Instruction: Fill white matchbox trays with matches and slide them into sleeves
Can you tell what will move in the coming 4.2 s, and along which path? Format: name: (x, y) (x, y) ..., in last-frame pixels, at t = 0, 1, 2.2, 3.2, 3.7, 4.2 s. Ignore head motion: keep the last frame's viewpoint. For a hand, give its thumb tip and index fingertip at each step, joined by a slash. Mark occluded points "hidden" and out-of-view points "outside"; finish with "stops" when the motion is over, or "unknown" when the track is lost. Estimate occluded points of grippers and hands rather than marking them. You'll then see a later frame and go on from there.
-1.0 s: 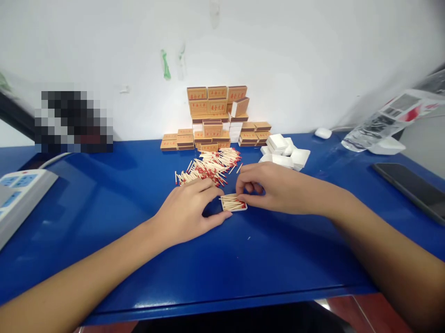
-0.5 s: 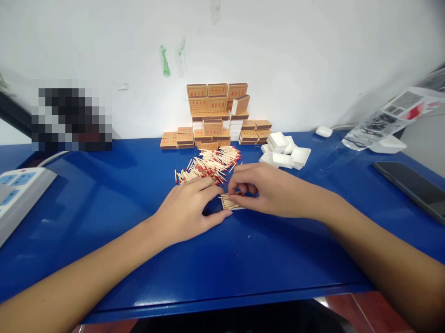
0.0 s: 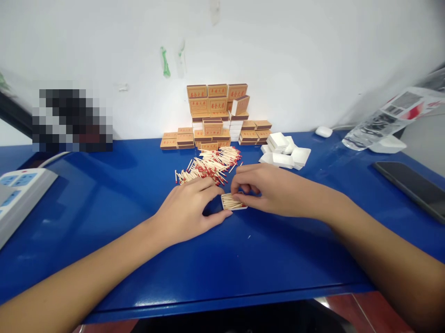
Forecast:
right hand: (239, 196)/(240, 200) (244, 192)/(228, 200) (244, 198)/(247, 202) (245, 195)/(243, 201) (245, 200)/(242, 205) (240, 165)/(234, 166)

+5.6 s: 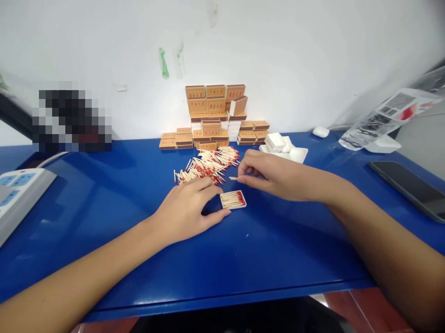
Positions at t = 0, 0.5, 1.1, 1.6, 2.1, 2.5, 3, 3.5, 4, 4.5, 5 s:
red-tipped match: (235, 179) (231, 198) hidden hidden hidden hidden hidden hidden hidden hidden hidden
red-tipped match: hidden hidden (243, 164) (232, 195) (231, 198) hidden hidden hidden hidden hidden hidden
red-tipped match: hidden hidden hidden hidden hidden hidden (228, 152) (233, 152) (231, 198) (232, 199) hidden
right hand: (239, 179)/(244, 182) (236, 200)/(238, 202) (247, 160)/(249, 164) (235, 193)/(241, 196) (238, 196)/(238, 200) (241, 163)/(241, 163) (232, 155)/(233, 154) (236, 155)/(241, 158) (237, 197)/(238, 200) (240, 196)/(243, 201) (239, 196)/(242, 198)

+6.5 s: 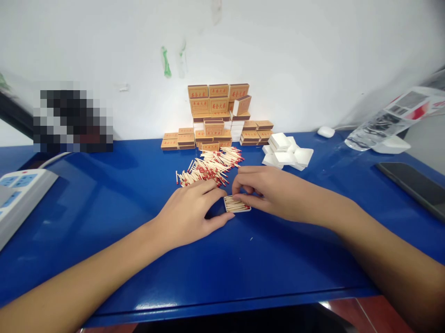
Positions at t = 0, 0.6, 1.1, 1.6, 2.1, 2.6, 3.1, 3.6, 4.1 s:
white matchbox tray with matches: (237, 204) (237, 203) (237, 203) (236, 203) (234, 202) (235, 202) (235, 202) (248, 178) (248, 175)
orange matchbox sleeve: (264, 124) (264, 124) (264, 124) (264, 124) (263, 125) (260, 121) (222, 172) stops
left hand: (231, 213)/(222, 202) (232, 213)/(225, 200) (231, 212)/(225, 199) (231, 211)/(225, 198) (230, 211)/(224, 197) (224, 185)/(212, 160) (220, 184)/(212, 167) (214, 182)/(211, 163) (213, 181)/(217, 159)
right hand: (235, 197)/(241, 201) (245, 195)/(248, 197) (245, 183)/(252, 184) (280, 157)/(286, 156) (263, 120)/(276, 119) (269, 112)/(278, 129) (237, 182)/(241, 183) (258, 186)/(252, 174) (259, 181)/(249, 168)

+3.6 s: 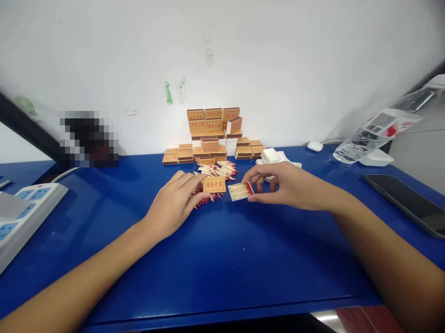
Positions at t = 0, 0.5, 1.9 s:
white matchbox tray with matches: (241, 191) (241, 189) (224, 180)
left hand: (210, 196)/(208, 178) (209, 195)/(213, 175) (213, 188)/(213, 170)
right hand: (249, 200)/(245, 188) (249, 195)/(242, 183) (233, 190)/(224, 171)

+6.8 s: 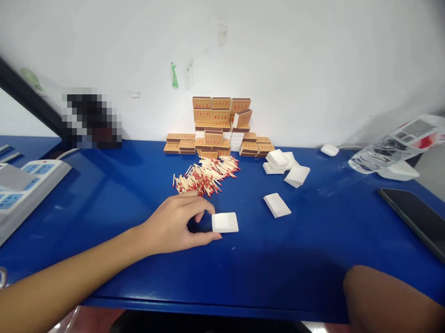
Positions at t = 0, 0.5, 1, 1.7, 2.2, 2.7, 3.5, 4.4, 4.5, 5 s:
white matchbox tray: (225, 222) (221, 216) (220, 213) (220, 211) (219, 212) (218, 207) (218, 208) stops
small bunch of matches: hidden hidden (228, 167) (237, 173) (236, 173) (222, 193) (216, 210) stops
left hand: (219, 237)/(213, 219) (215, 228)/(209, 212) (214, 223)/(210, 209) (214, 221)/(209, 208) (214, 219)/(209, 207) (213, 216)/(208, 202) (212, 216)/(208, 204) stops

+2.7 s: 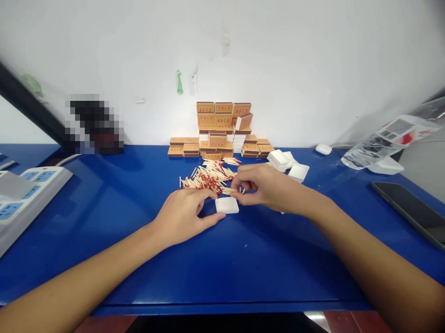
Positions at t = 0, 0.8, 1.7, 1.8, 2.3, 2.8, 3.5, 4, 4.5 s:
small bunch of matches: (230, 191) (225, 208) (226, 209) (225, 210) (229, 209) (227, 210) (226, 210) (229, 211) (229, 211)
right hand: (233, 194)/(238, 196) (236, 205)/(235, 209) (227, 205)/(230, 208) (224, 208)/(225, 210) (233, 203)/(236, 208) (238, 215)/(241, 218) (235, 205)/(238, 211) (237, 195)/(241, 200) (247, 188)/(247, 192)

